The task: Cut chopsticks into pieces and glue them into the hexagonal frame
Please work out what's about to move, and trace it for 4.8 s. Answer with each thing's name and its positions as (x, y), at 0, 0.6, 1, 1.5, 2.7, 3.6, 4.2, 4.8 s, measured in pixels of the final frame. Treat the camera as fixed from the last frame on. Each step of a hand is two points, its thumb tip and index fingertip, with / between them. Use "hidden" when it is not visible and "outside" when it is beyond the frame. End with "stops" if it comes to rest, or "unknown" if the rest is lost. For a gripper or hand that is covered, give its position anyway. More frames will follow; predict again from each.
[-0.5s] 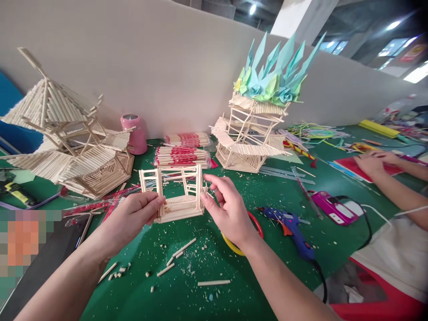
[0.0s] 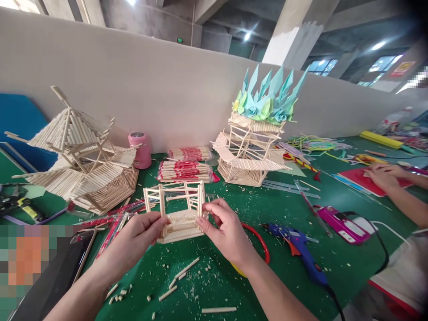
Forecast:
hexagonal chopstick frame: (175, 212) (176, 226) stops
left hand: (176, 218)/(166, 238) (177, 228)/(175, 226) (177, 234)/(176, 232) (180, 250)/(180, 244) (141, 305)/(147, 297) (110, 293)/(114, 287) (112, 310)/(111, 292) (127, 303)/(131, 293)
right hand: (200, 217)/(199, 213) (200, 238)/(198, 230) (201, 244)/(200, 236) (202, 245)/(201, 244) (180, 289)/(173, 293) (202, 287)/(196, 287) (223, 283)/(218, 283) (224, 285)/(219, 287)

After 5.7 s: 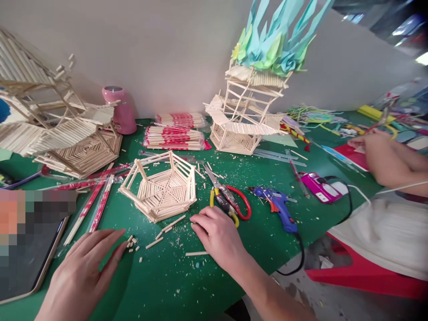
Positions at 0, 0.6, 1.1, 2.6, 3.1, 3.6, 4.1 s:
left hand: (122, 250)/(125, 234) (157, 245)/(157, 242) unknown
right hand: (195, 222)/(189, 223) (211, 203)/(205, 201) (235, 199)/(232, 194) (227, 178)/(220, 175) (201, 164)/(202, 160) (197, 160)/(198, 156) unknown

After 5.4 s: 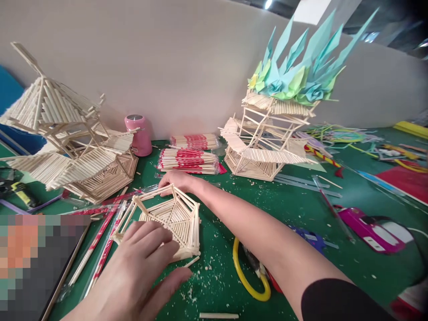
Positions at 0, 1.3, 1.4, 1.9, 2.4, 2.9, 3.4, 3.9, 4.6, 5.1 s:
blue hot glue gun: (309, 240) (309, 240) (309, 240) (309, 240) (309, 240) (309, 240) (310, 248) (307, 242) (303, 287) (270, 296)
short chopstick piece: hidden outside outside outside hidden hidden hidden hidden hidden (201, 258)
left hand: (179, 261)/(177, 259) outside outside outside (153, 289)/(166, 287) (151, 275)/(164, 275) (170, 276)/(178, 284) (195, 270)/(194, 279) (194, 267)/(194, 276) (192, 267)/(196, 276)
right hand: (160, 196)/(159, 193) outside outside outside (306, 270)/(307, 257) (289, 260)/(289, 248) (317, 274)/(326, 258) (320, 267)/(321, 258) outside outside

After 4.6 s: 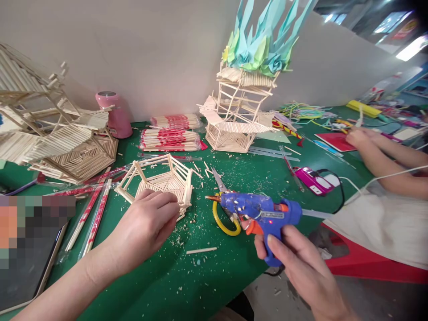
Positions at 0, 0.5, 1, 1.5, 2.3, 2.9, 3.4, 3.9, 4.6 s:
blue hot glue gun: (261, 217) (238, 228) (241, 218) (243, 221) (243, 220) (241, 221) (239, 219) stops
short chopstick piece: hidden (182, 205) (185, 198) stops
right hand: (268, 234)/(266, 248) (243, 252)/(234, 242) (243, 239)/(237, 239) (244, 240)/(238, 237) (244, 239)/(236, 234) (241, 243)/(236, 235) (238, 244)/(235, 243) (237, 245)/(235, 238) (234, 247)/(233, 236)

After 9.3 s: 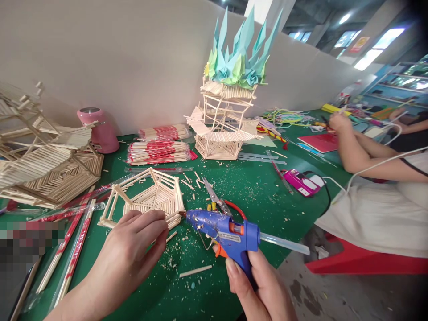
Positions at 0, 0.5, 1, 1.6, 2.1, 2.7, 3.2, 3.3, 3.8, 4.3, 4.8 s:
blue hot glue gun: hidden (230, 233) (230, 230) (229, 229) (230, 230) (230, 229) (231, 230) (230, 229) (228, 227) (229, 229) (264, 206)

